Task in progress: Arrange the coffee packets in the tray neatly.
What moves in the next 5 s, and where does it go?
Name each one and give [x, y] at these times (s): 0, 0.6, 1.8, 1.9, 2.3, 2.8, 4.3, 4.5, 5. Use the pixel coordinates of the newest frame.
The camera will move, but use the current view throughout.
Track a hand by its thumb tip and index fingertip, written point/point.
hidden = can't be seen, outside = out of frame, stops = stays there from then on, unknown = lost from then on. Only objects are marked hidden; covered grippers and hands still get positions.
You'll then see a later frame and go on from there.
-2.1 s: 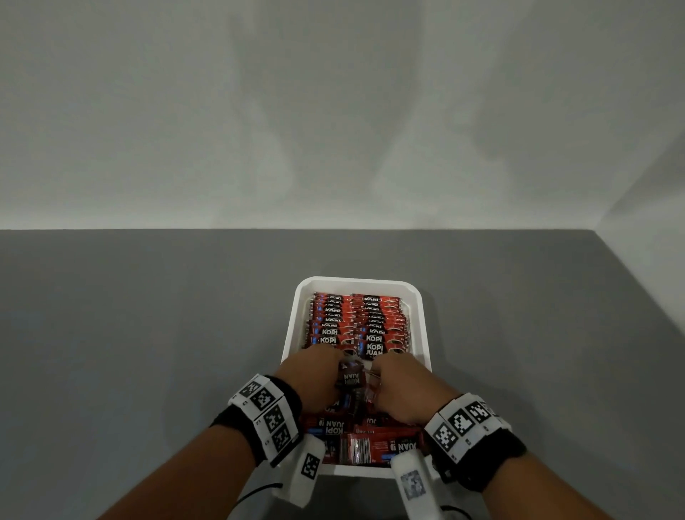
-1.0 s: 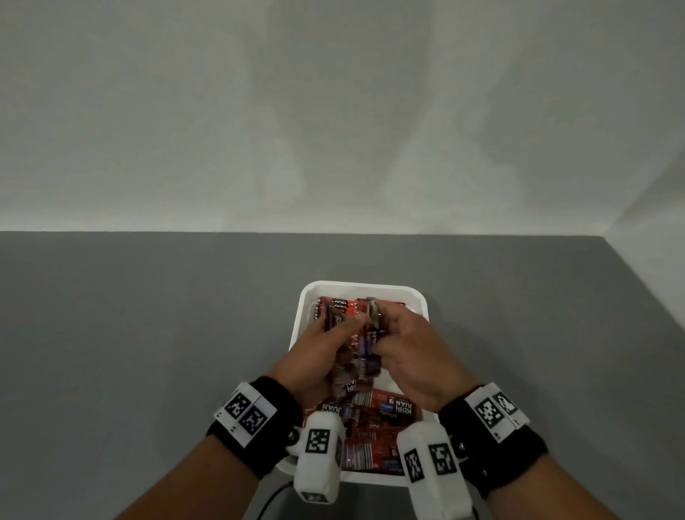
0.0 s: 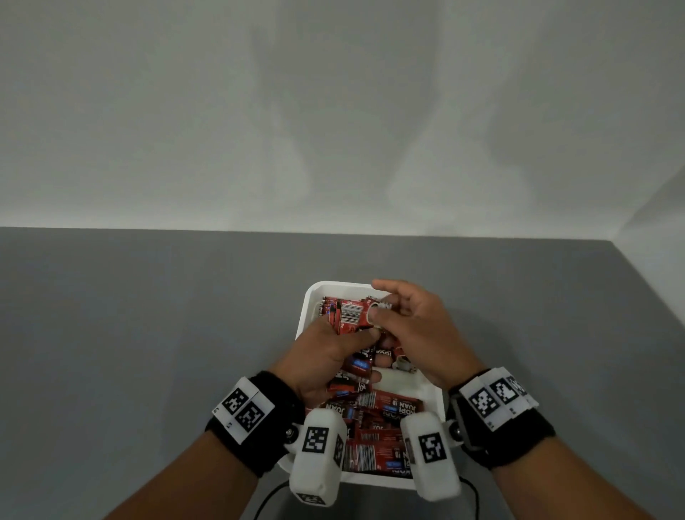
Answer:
bunch of red coffee packets: [350, 335] [345, 332] [349, 320] [347, 318] [344, 325] [342, 319] [366, 318] [425, 303] [420, 317]
left hand: [379, 332]/[387, 329] [360, 327]/[371, 323] [364, 332]/[368, 318] [372, 329]/[376, 324] [359, 321]/[371, 319] [363, 339]/[358, 324] [374, 327]/[382, 332] [366, 326]/[371, 314] [371, 318]/[359, 321]
right hand: [366, 314]/[367, 282] [376, 325]/[360, 315] [360, 354]/[364, 303] [365, 348]/[356, 316] [374, 299]/[370, 306] [389, 306]/[393, 314] [376, 288]/[375, 304] [392, 314]/[390, 310] [392, 289]/[393, 298]

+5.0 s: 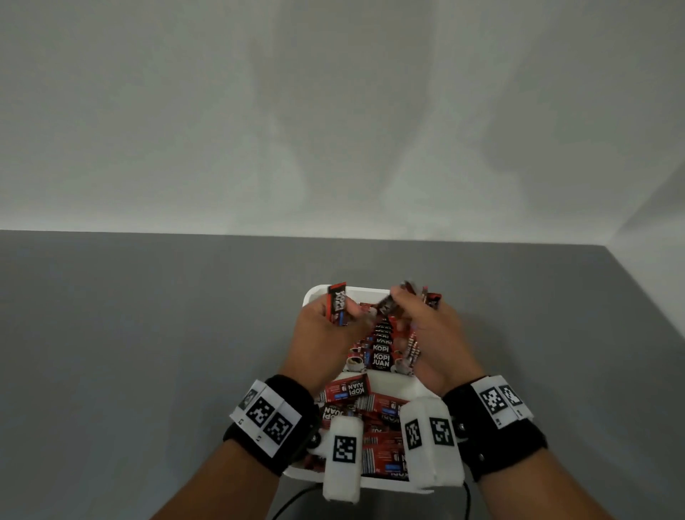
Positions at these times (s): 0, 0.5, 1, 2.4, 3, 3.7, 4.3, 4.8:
bunch of red coffee packets: [418, 319] [417, 315] [432, 305] [370, 333] [335, 304] [357, 384] stops
red Kopi Juan coffee packet: hidden hidden hidden hidden [369, 306] [377, 363] stops
left hand: [370, 320]/[358, 323] [353, 316]/[384, 312] [355, 326]/[356, 310] [388, 311]/[390, 310] [367, 305]/[364, 299] [339, 383]/[342, 373] [345, 402]/[352, 366] [344, 404]/[355, 358]
right hand: [391, 291]/[392, 301] [383, 287]/[384, 303] [391, 302]/[398, 300] [352, 395]/[358, 271] [376, 331]/[376, 310] [400, 354]/[396, 362] [372, 396]/[378, 383] [369, 394]/[378, 374]

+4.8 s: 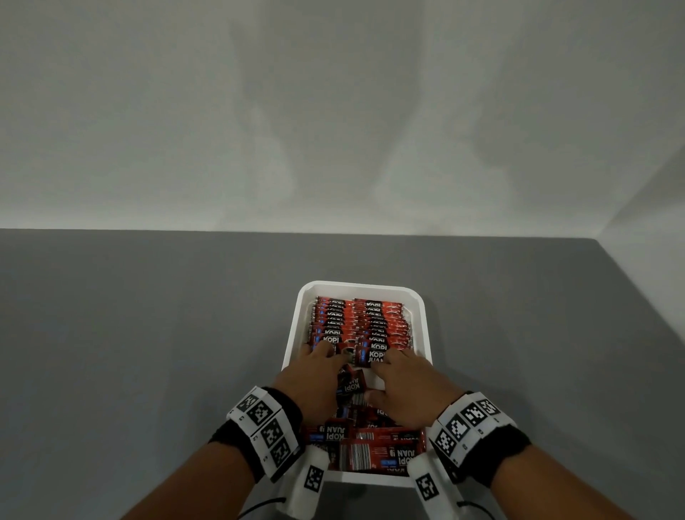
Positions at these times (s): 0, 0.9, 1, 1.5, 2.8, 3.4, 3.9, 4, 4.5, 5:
bunch of red coffee packets: [352, 385] [312, 319] [307, 320] [285, 340] [312, 318] [346, 381] [343, 372] [344, 371] [343, 368] [302, 317]
red Kopi Juan coffee packet: hidden [345, 325] [346, 326] [327, 360] [327, 352] [327, 352] [327, 352] [327, 352] hidden hidden
red Kopi Juan coffee packet: hidden hidden hidden hidden [353, 332] [369, 361] [365, 363] [371, 364] stops
left hand: [338, 400]/[348, 354] [337, 315]/[343, 317] [331, 316]/[338, 320] [293, 341]/[302, 325] [342, 324]/[340, 320] [334, 384]/[338, 380] [340, 401]/[342, 373] [339, 401]/[342, 368] [344, 394]/[345, 368] [331, 319]/[335, 315]
right hand: [363, 390]/[372, 370] [359, 336]/[357, 327] [361, 334]/[358, 327] [346, 352]/[335, 354] [363, 334]/[363, 325] [392, 349]/[388, 356] [379, 364]/[377, 367] [374, 381]/[373, 382] [367, 390]/[367, 369] [356, 335]/[355, 326]

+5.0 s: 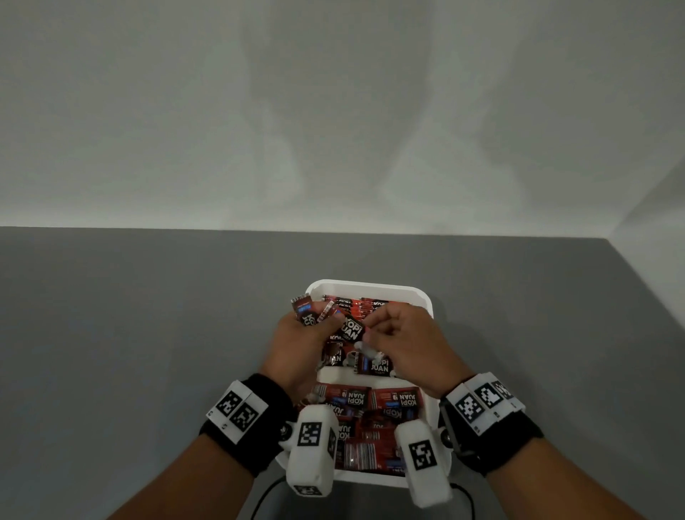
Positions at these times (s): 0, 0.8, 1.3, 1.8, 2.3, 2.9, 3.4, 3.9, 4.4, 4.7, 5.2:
bunch of red coffee packets: [310, 316] [294, 330] hidden hidden hidden hidden hidden hidden hidden hidden hidden
red Kopi Juan coffee packet: [351, 328] [330, 361] [335, 360] [335, 360] [335, 360] [335, 360] [335, 360] [335, 360] [335, 360] hidden hidden
red Kopi Juan coffee packet: hidden hidden [327, 323] [371, 349] [377, 371] stops
bunch of red coffee packets: hidden hidden hidden hidden hidden hidden hidden [367, 412] [367, 407] [366, 366] [356, 400]
left hand: [339, 318]/[343, 314] [299, 332]/[301, 326] [326, 324]/[320, 318] [330, 333]/[332, 328] [347, 398]/[344, 390] [354, 402]/[355, 374] [351, 400]/[354, 374] [349, 399]/[349, 392] [346, 409]/[353, 402] [345, 362]/[347, 363] [343, 394]/[352, 379]
right hand: [364, 335]/[364, 326] [345, 352]/[339, 355] [345, 327]/[344, 322] [381, 349]/[380, 350] [399, 359]/[398, 365] [366, 400]/[372, 373] [389, 409]/[385, 390] [387, 410]/[388, 390] [388, 400]/[393, 396] [398, 384]/[400, 380] [379, 416]/[375, 407]

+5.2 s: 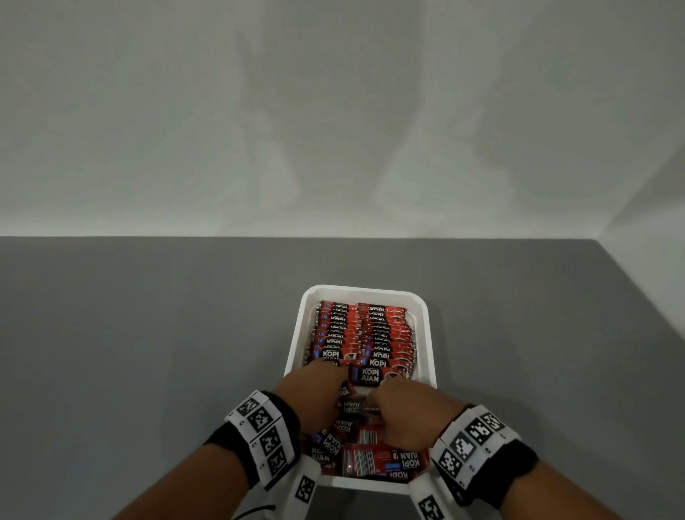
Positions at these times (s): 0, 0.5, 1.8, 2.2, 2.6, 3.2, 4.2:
bunch of red coffee packets: [352, 406] [356, 405] [357, 357] [356, 346] [320, 329] [337, 319] [343, 324]
left hand: [339, 400]/[348, 385] [341, 400]/[348, 388] [382, 345]/[390, 336] [370, 337]/[385, 338] [356, 333]/[354, 317] [362, 315]/[364, 320] [358, 335]/[365, 332]
right hand: [375, 421]/[371, 413] [378, 426]/[380, 435] [351, 406]/[335, 294] [343, 350]/[347, 291] [392, 316]/[386, 321] [358, 335]/[350, 314] [358, 347]/[359, 330]

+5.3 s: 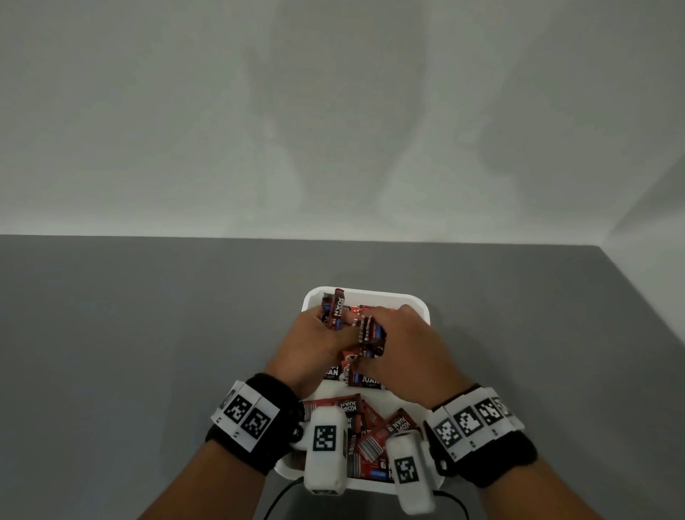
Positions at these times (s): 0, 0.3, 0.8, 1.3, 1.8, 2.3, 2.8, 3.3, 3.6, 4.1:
bunch of red coffee packets: [350, 327] [338, 329] [418, 315] [412, 310] [412, 305] [399, 307] [367, 313] [362, 331] [345, 318] [304, 311]
left hand: [360, 333]/[364, 327] [345, 317]/[365, 320] [347, 329]/[347, 322] [365, 341]/[382, 332] [368, 347]/[363, 343] [385, 345]/[390, 334] [380, 323]/[358, 330] [381, 319]/[391, 315] [372, 316]/[368, 308] [335, 313]/[329, 307]
right hand: [353, 359]/[361, 327] [378, 307]/[382, 327] [385, 331]/[387, 320] [385, 313]/[387, 305] [376, 321]/[382, 306] [372, 302]/[365, 312] [354, 342]/[380, 273] [350, 387]/[356, 280] [366, 337]/[371, 310] [373, 344]/[375, 333]

